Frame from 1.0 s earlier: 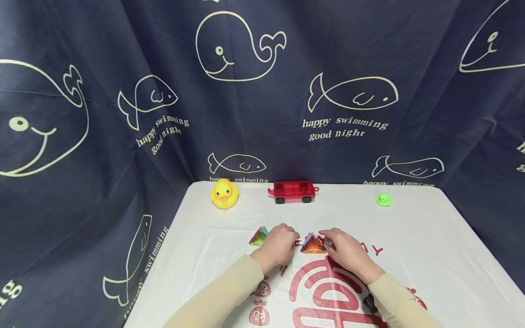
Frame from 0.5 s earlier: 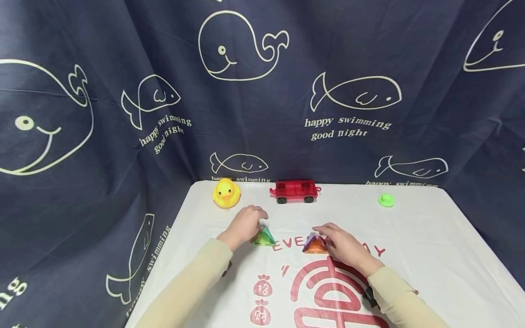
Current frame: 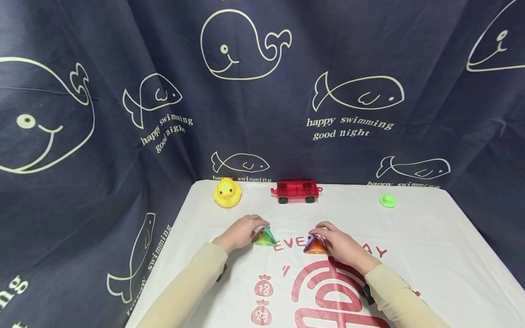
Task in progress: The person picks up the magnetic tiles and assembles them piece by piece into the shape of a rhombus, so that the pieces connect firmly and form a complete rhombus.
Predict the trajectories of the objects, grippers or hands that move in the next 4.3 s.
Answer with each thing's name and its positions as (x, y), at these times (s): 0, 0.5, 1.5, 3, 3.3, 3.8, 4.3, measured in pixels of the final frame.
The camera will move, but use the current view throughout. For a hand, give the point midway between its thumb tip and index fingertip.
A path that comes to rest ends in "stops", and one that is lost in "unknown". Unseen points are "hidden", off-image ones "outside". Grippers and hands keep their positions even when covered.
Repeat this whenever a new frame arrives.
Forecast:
green and red magnetic tile pyramid: (265, 237) (267, 238) (266, 239) (285, 243) stops
purple and orange magnetic tile pyramid: (315, 244) (316, 245) (322, 247) (309, 244) (305, 243) stops
left hand: (266, 230) (267, 232) (266, 240) (288, 242) (292, 243) stops
right hand: (321, 241) (324, 240) (333, 248) (317, 245) (314, 244) (312, 244) (308, 242)

